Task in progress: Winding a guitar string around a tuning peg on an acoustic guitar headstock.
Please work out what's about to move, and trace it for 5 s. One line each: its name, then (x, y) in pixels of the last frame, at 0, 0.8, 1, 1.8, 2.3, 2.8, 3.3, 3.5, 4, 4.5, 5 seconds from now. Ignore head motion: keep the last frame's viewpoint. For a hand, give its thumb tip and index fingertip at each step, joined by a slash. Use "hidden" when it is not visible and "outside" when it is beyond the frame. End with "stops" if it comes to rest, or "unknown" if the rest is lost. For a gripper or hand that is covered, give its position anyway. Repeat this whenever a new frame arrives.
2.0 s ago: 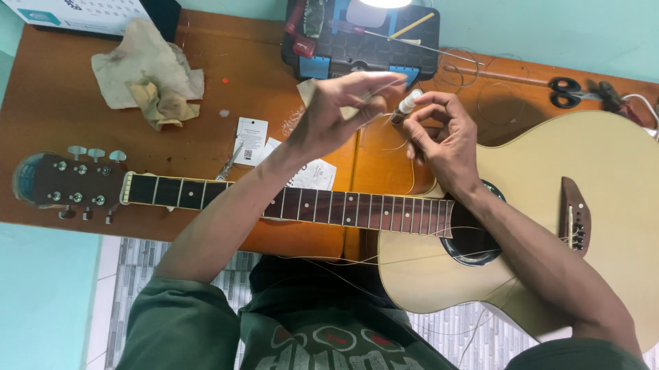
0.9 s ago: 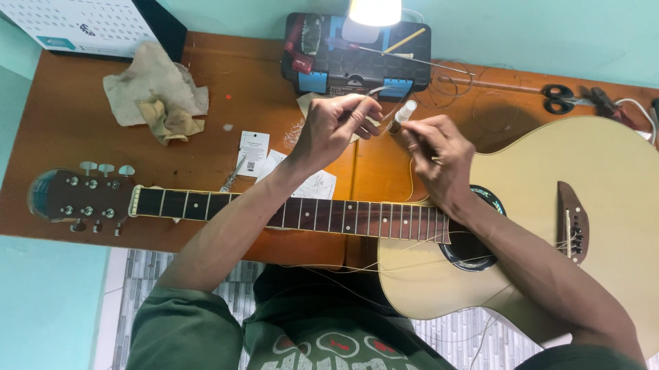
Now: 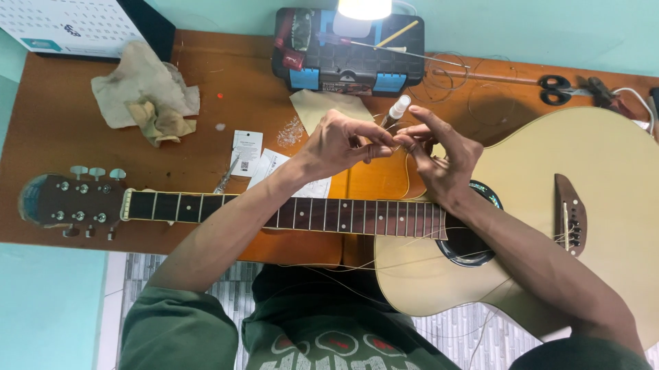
thin metal guitar string: (397, 144) (394, 132) (393, 137) (390, 129) (385, 122) (385, 129) (388, 131) (387, 131) (389, 129) stops
left hand: (392, 152)/(396, 147) (384, 135)/(403, 132) (389, 147)/(401, 135) (381, 132)/(393, 127) (380, 125)/(384, 116) (378, 130)/(385, 132) (382, 138)/(390, 135) (381, 138)/(387, 138) (380, 136)/(390, 135) (383, 137)/(391, 136) (383, 126)/(389, 129)
right hand: (398, 134)/(410, 109) (413, 128)/(409, 107) (409, 128)/(413, 109) (401, 123)/(397, 118) (382, 144)/(392, 120) (390, 132)/(384, 129) (388, 136)/(388, 129) (386, 139)/(387, 130) (390, 133)/(389, 126) (388, 134)/(390, 135) (393, 127)/(389, 135)

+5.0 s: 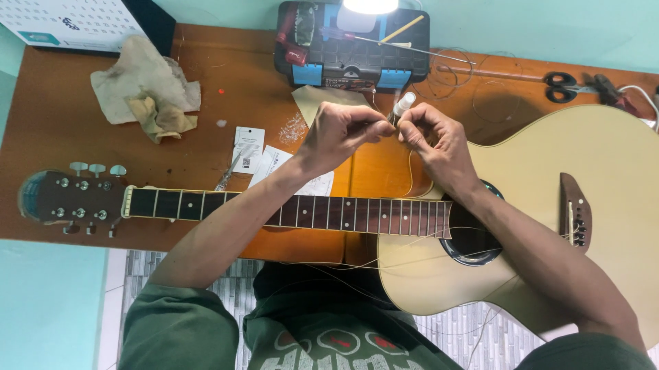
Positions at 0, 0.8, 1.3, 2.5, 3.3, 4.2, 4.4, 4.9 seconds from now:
left hand: (388, 123)/(394, 127) (389, 134)/(392, 127) (382, 120)/(391, 113) (385, 130)/(384, 127) (387, 133)/(384, 134) (382, 117)/(397, 111) (384, 127)/(398, 122) (379, 121)/(392, 123)
right hand: (397, 124)/(394, 132) (426, 111)/(414, 119) (407, 127)/(394, 128) (398, 133)/(391, 129) (409, 147)/(393, 136) (408, 125)/(402, 123) stops

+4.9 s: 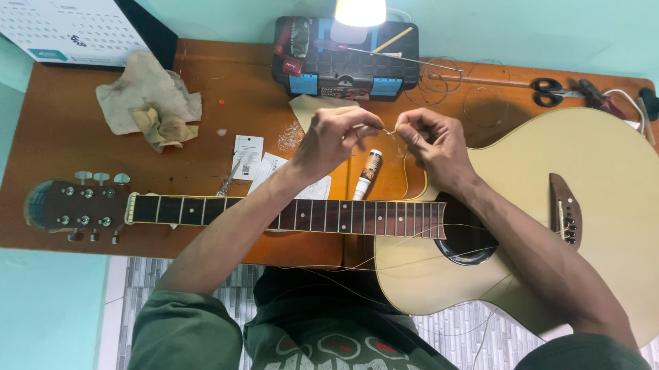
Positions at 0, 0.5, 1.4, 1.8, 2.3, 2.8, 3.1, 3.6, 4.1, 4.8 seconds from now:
thin metal guitar string: (391, 133) (363, 120) (374, 122) (379, 129) (386, 131) (382, 144) (385, 132) (388, 140) stops
small brown spray bottle with white cap: (368, 174) (368, 174) (397, 117) stops
left hand: (372, 127)/(384, 128) (346, 98)/(364, 105) (354, 104)/(368, 108) (362, 113)/(374, 115) (374, 128)/(386, 125) (374, 129)/(382, 138) (373, 127)/(382, 125) (384, 139)/(389, 137) (382, 149)/(389, 145) (385, 146)/(389, 142)
right hand: (398, 125)/(396, 129) (378, 157)/(363, 146) (393, 133)/(398, 110) (406, 140)/(404, 118) (394, 138)/(390, 130) (385, 152)/(385, 145) (404, 138)/(404, 132) (388, 144)/(389, 142) (395, 146)/(395, 145) (392, 149)/(393, 145)

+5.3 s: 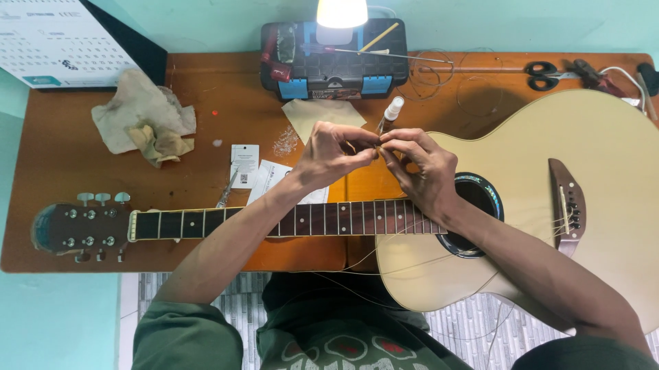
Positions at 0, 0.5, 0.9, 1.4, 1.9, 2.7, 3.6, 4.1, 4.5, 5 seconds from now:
left hand: (374, 152)/(385, 142) (368, 152)/(378, 145) (372, 154)/(381, 146) (369, 153)/(379, 146) (374, 157)/(383, 136) (376, 144)/(364, 122) (381, 157)/(379, 119) (378, 154)/(371, 128) (376, 152)/(370, 130) (373, 151)/(372, 139)
right hand: (384, 151)/(381, 149) (377, 151)/(376, 152) (378, 153)/(376, 153) (378, 153)/(375, 154) (385, 148)/(382, 147) (386, 143)/(383, 139) (382, 148)/(385, 142) (381, 147)/(376, 134) (384, 141)/(381, 134) (380, 149)/(378, 144)

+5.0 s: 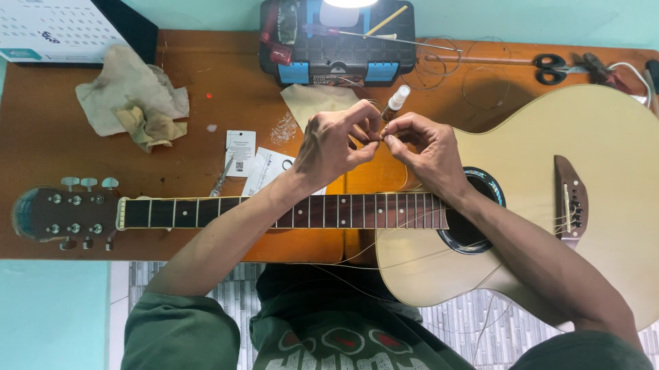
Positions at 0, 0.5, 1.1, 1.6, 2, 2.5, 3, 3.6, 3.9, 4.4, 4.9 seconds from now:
thin metal guitar string: (382, 139) (380, 138) (383, 139) (389, 139) (389, 138) (392, 135) (394, 133) (386, 133) (383, 137) (381, 120) (387, 122)
left hand: (377, 142)/(377, 130) (376, 139)/(376, 133) (378, 144)/(382, 125) (383, 146)/(389, 131) (382, 145)/(387, 135) (382, 143)/(390, 131) (382, 146)/(397, 131) (374, 132)/(388, 131) (379, 144)/(386, 139) (378, 119)/(389, 102) (351, 96)/(381, 108)
right hand: (385, 140)/(383, 134) (381, 140)/(382, 134) (386, 139)/(385, 134) (389, 141)/(388, 140) (388, 139)/(386, 138) (395, 141)/(390, 132) (401, 135)/(396, 130) (387, 132)/(388, 123) (386, 136)/(386, 125) (401, 130)/(391, 97) (400, 129)/(400, 96)

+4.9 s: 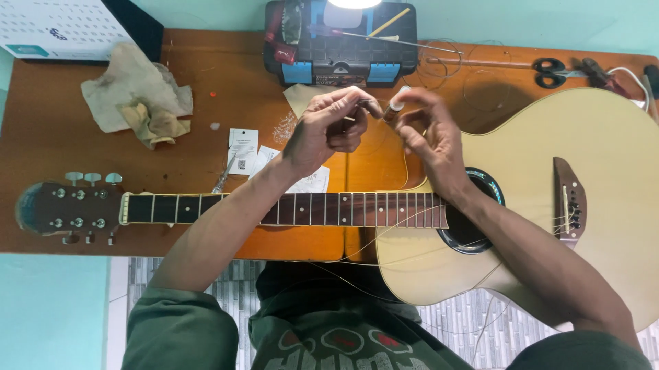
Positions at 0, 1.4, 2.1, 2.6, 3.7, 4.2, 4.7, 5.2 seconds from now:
thin metal guitar string: (389, 121) (399, 123) (390, 120) (391, 120) (398, 140) (391, 120) (393, 121) (394, 125)
left hand: (354, 95)/(383, 107) (380, 115)/(394, 119) (367, 93)/(384, 99) (364, 95)/(383, 105) (376, 117)/(389, 129) (371, 103)/(387, 116) (368, 96)/(387, 111) (368, 104)/(384, 121)
right hand: (402, 128)/(402, 96) (407, 122)/(415, 103) (396, 128)/(395, 118) (400, 124)/(398, 116) (411, 114)/(408, 110) (399, 124)/(397, 118) (406, 118)/(414, 96) (401, 124)/(402, 110)

